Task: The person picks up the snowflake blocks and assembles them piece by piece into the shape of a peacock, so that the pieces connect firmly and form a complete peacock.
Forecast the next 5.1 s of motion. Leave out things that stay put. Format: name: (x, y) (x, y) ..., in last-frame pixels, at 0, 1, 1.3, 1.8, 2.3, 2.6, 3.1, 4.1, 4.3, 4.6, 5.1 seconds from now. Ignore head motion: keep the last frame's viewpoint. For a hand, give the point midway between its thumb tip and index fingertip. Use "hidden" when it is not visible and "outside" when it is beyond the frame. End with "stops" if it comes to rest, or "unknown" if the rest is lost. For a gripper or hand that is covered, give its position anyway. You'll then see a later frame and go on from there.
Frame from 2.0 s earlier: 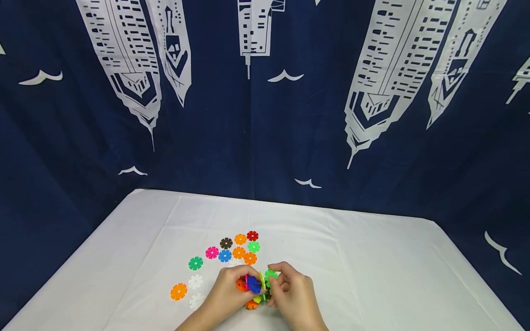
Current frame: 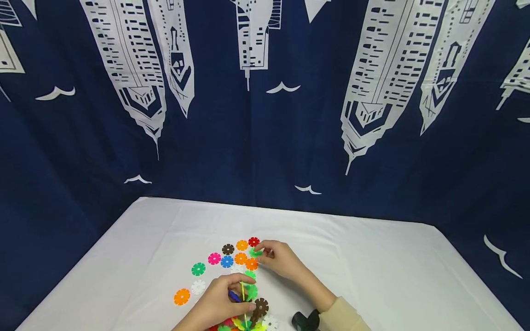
multicolored snowflake block assembly: (247, 313) (254, 316) (259, 311) (258, 311) (257, 310) (258, 311) (258, 312) (257, 313) (257, 313) (258, 313) (254, 310)
light green snowflake block: (256, 252) (280, 288) (275, 290) (275, 290) (275, 291) (274, 292) (274, 296) (274, 298) (274, 297) (274, 297) (270, 291)
orange snowflake block: (252, 264) (252, 264) (252, 264) (252, 264) (252, 264) (252, 264) (252, 264) (252, 264) (251, 271) (256, 273) (264, 273)
left hand: (264, 295) (267, 306) (268, 302) (268, 302) (266, 302) (267, 302) (267, 304) (267, 305) (266, 304) (268, 304) (264, 298)
right hand: (262, 258) (283, 283) (281, 283) (280, 284) (280, 282) (280, 283) (279, 290) (256, 267) (254, 270) (253, 277) (266, 272)

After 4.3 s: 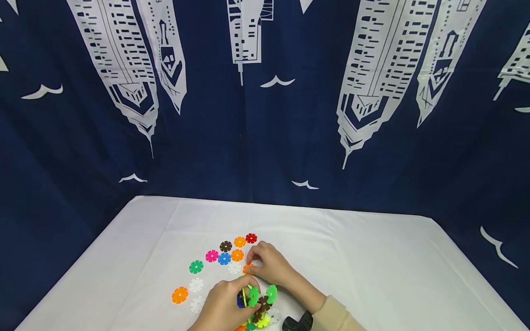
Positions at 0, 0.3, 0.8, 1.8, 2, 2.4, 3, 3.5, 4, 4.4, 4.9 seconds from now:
light green snowflake block: (272, 294) (271, 293) (267, 288) (263, 280) (263, 281) (264, 282) (263, 282) (262, 284) (261, 284) (264, 287) (267, 289)
orange snowflake block: (248, 268) (253, 270) (261, 270) (272, 285) (270, 286) (270, 289) (271, 289) (269, 291) (267, 292) (272, 294) (273, 296)
red snowflake block: (251, 238) (251, 238) (251, 238) (251, 238) (251, 238) (251, 238) (251, 238) (251, 238) (251, 238) (251, 238) (255, 248)
left hand: (264, 301) (266, 301) (261, 295) (258, 290) (259, 290) (260, 291) stops
right hand: (252, 267) (251, 273) (264, 269) (276, 279) (276, 280) (275, 282) (275, 285) (273, 289) (272, 289) (266, 239) (260, 244)

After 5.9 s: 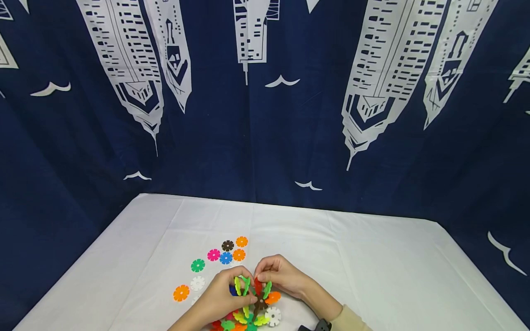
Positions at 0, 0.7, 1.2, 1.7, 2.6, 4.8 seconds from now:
multicolored snowflake block assembly: (248, 307) (245, 305) (245, 305) (245, 307) (243, 308) (238, 315)
light green snowflake block: (267, 290) (263, 285) (262, 286) (263, 288) (263, 293) (269, 304)
orange snowflake block: (272, 297) (270, 293) (268, 293) (269, 295) (269, 298) (271, 316)
red snowflake block: (258, 285) (254, 284) (254, 284) (254, 286) (254, 291) (257, 300)
right hand: (262, 276) (256, 288) (257, 291) (257, 294) (255, 297) outside

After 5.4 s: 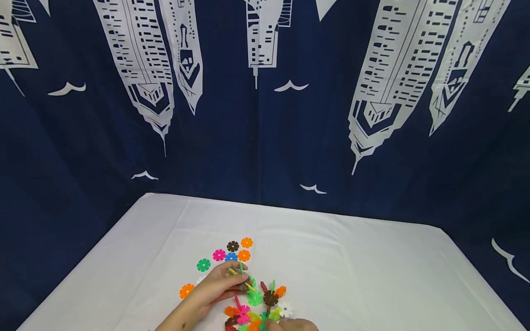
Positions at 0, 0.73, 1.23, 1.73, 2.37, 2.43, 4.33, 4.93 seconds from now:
multicolored snowflake block assembly: (256, 304) (263, 299) (269, 295) (271, 296) (271, 299) (271, 300) (281, 270) (250, 256)
light green snowflake block: (272, 286) (268, 275) (283, 266) (284, 270) (283, 280) (284, 282) (308, 248) (278, 236)
orange snowflake block: (280, 291) (276, 276) (292, 270) (293, 273) (294, 284) (295, 287) (314, 256) (285, 244)
red snowflake block: (264, 287) (261, 280) (274, 270) (274, 275) (274, 285) (274, 287) (298, 245) (269, 232)
left hand: (253, 272) (255, 274) (262, 270) (272, 281) (273, 287) (274, 287) (267, 293) (264, 264)
right hand: outside (290, 315) (290, 311) (294, 310) (292, 313) (293, 313) (295, 287) (263, 273)

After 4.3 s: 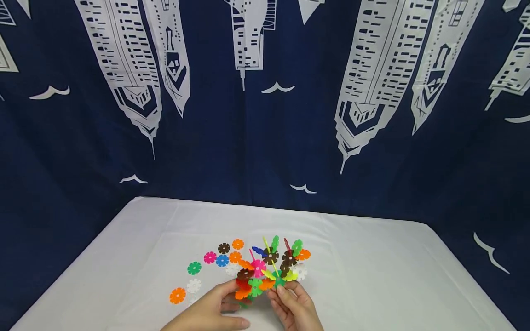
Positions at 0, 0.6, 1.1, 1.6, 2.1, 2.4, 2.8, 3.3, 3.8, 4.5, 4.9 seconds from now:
multicolored snowflake block assembly: (270, 269) (239, 257) (187, 255) (201, 268) (228, 259) (234, 267) (244, 302) (241, 305) (242, 311) stops
light green snowflake block: (296, 247) (267, 236) (219, 236) (235, 251) (258, 243) (268, 255) (276, 299) (272, 301) (268, 301) stops
orange snowflake block: (303, 255) (273, 243) (224, 245) (239, 262) (262, 253) (270, 266) (277, 311) (273, 311) (271, 311) stops
red snowflake block: (287, 245) (258, 233) (209, 231) (225, 245) (248, 238) (259, 248) (269, 291) (265, 293) (259, 295) stops
light green snowflake block: (241, 286) (241, 286) (241, 286) (244, 286) (274, 266) (278, 271) (300, 295) (300, 298) (295, 302) (279, 325) (275, 324)
left hand: (256, 293) (253, 264) (203, 257) (216, 274) (240, 265) (246, 272) (255, 308) (253, 318) outside (257, 329) (256, 330)
right hand: (284, 286) (252, 273) (248, 282) (249, 285) (276, 266) (283, 268) (304, 293) (302, 297) (299, 302) (286, 328) (282, 326)

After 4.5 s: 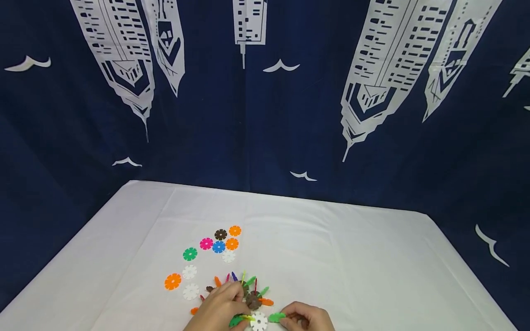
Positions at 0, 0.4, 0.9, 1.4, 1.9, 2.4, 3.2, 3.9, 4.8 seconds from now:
light green snowflake block: (277, 317) (273, 316) (268, 316) (268, 314) (267, 315) (265, 315) (268, 313) (271, 306) (271, 300)
orange snowflake block: (232, 244) (232, 244) (232, 244) (232, 244) (232, 244) (236, 247) (288, 303) (278, 316) (275, 309)
left hand: (254, 320) (253, 321) (255, 322) (252, 323) (251, 324) (256, 310) (258, 312) (262, 316) (262, 310)
right hand: (283, 319) (279, 316) (274, 316) (279, 304) (248, 246) (240, 249) (291, 302) (283, 319) (276, 314)

